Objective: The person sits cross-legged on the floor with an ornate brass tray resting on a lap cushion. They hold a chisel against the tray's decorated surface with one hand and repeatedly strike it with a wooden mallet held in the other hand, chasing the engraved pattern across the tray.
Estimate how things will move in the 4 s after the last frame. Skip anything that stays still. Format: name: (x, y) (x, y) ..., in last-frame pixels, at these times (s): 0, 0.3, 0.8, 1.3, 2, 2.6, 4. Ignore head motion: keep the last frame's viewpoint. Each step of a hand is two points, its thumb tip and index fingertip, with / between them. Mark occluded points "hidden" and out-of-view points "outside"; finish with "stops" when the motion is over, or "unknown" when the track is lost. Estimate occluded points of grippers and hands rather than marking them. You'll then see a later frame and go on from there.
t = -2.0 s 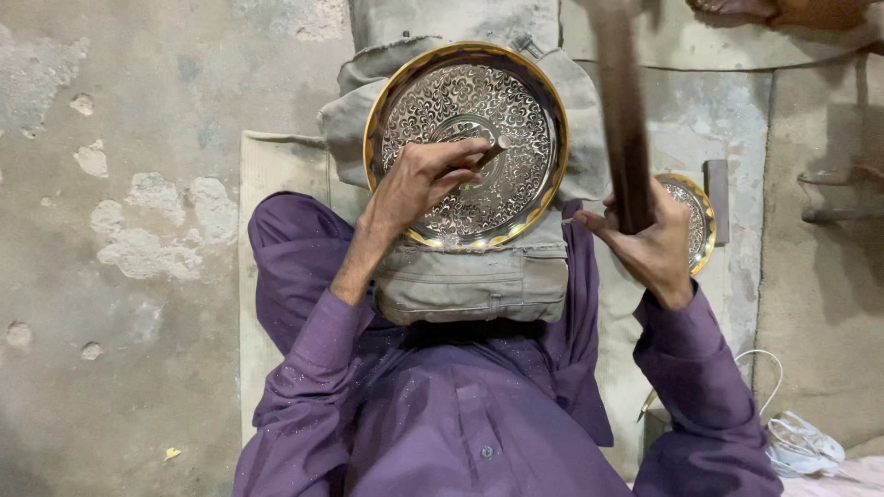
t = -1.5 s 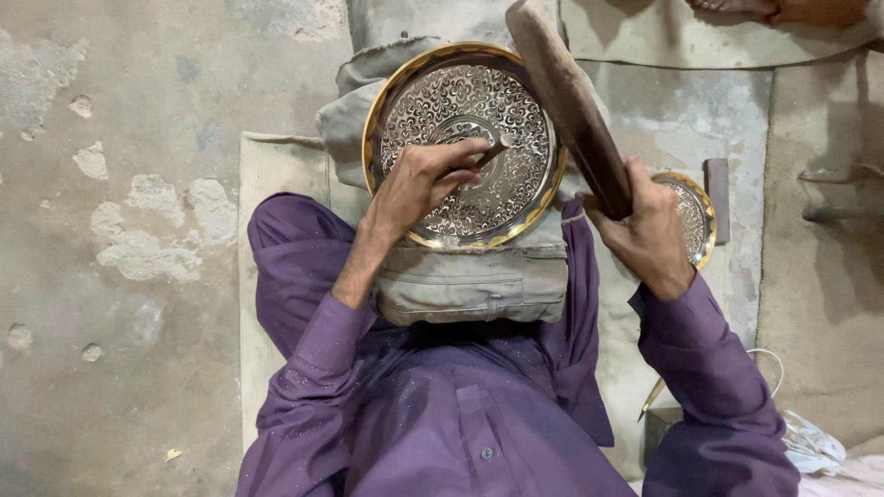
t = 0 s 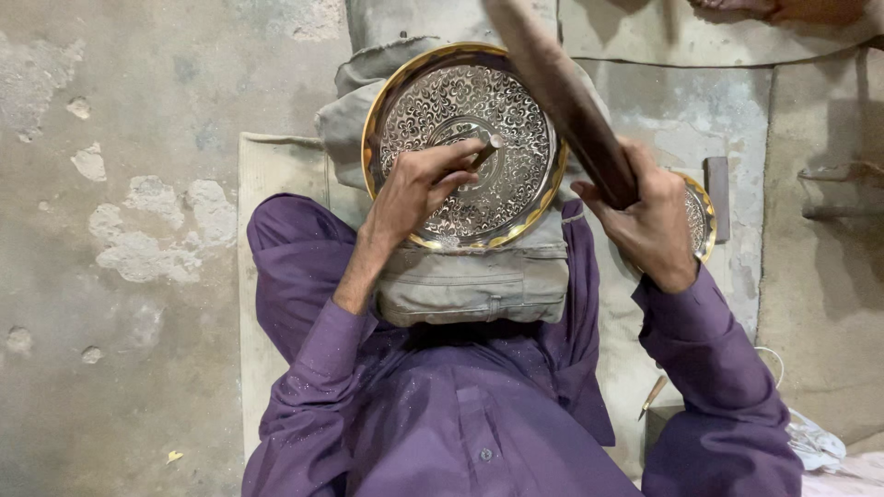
wooden mallet stick: (570, 104) (605, 102) (574, 100) (588, 99) (560, 132) (568, 131) (620, 130)
right hand: (578, 187)/(604, 142) (604, 183)/(631, 111) (604, 190)/(605, 124) (603, 190)/(606, 124) (622, 197)/(617, 142) (627, 191)/(620, 123) (631, 197)/(631, 134)

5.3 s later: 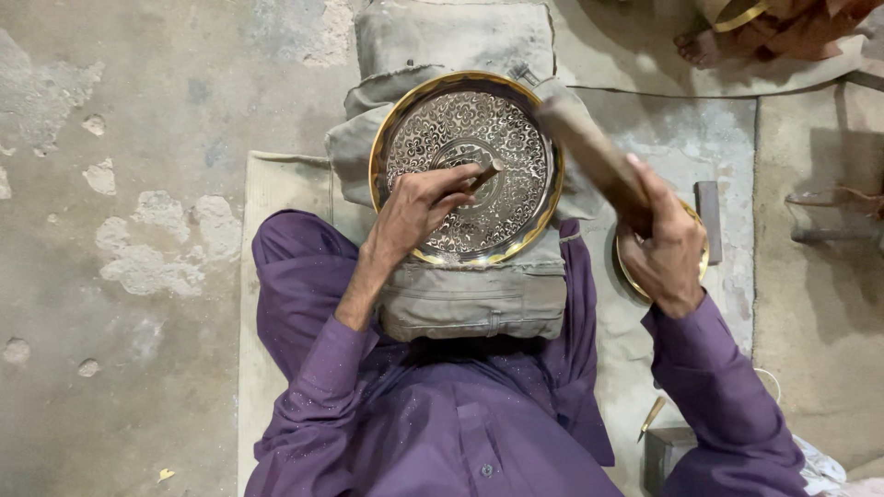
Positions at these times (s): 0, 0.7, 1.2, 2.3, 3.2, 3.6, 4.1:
wooden mallet stick: (599, 163) (589, 192) (591, 190) (605, 175) (638, 186) (556, 179) (562, 171)
right hand: (630, 210)/(633, 156) (634, 221)/(618, 167) (633, 224)/(618, 167) (624, 226)/(616, 177) (558, 252)/(572, 233) (596, 212)/(611, 185) (603, 218)/(612, 184)

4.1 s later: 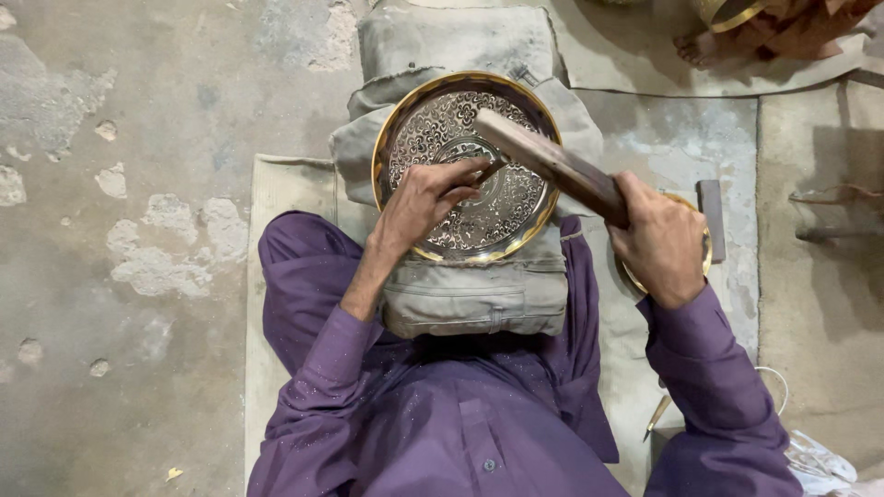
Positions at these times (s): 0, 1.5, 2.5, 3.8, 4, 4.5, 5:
wooden mallet stick: (564, 171) (604, 160) (571, 132) (588, 185) (617, 195) (573, 201) (590, 206)
small metal chisel: (490, 170) (482, 168) (274, 274) (470, 175) (478, 181) stops
left hand: (477, 193)/(488, 156) (472, 191)/(477, 156) (298, 276)/(278, 265) (462, 203)/(470, 163) (470, 202)/(476, 168) (473, 201)/(479, 167) (475, 203)/(484, 167)
right hand: (605, 218)/(613, 184) (627, 216)/(622, 164) (556, 194)/(578, 157) (560, 253)/(576, 229) (577, 253)/(595, 227) (604, 242)/(606, 189) (621, 232)/(604, 180)

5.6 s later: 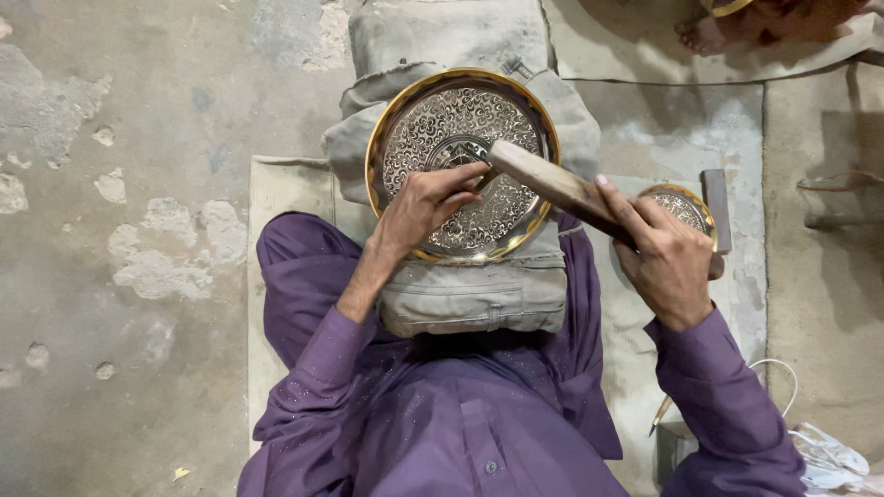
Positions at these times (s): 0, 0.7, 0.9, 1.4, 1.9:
wooden mallet stick: (586, 202) (615, 169) (598, 186) (595, 191) (602, 194)
right hand: (617, 235)/(612, 173) (621, 230)/(624, 168) (631, 226)/(622, 167) stops

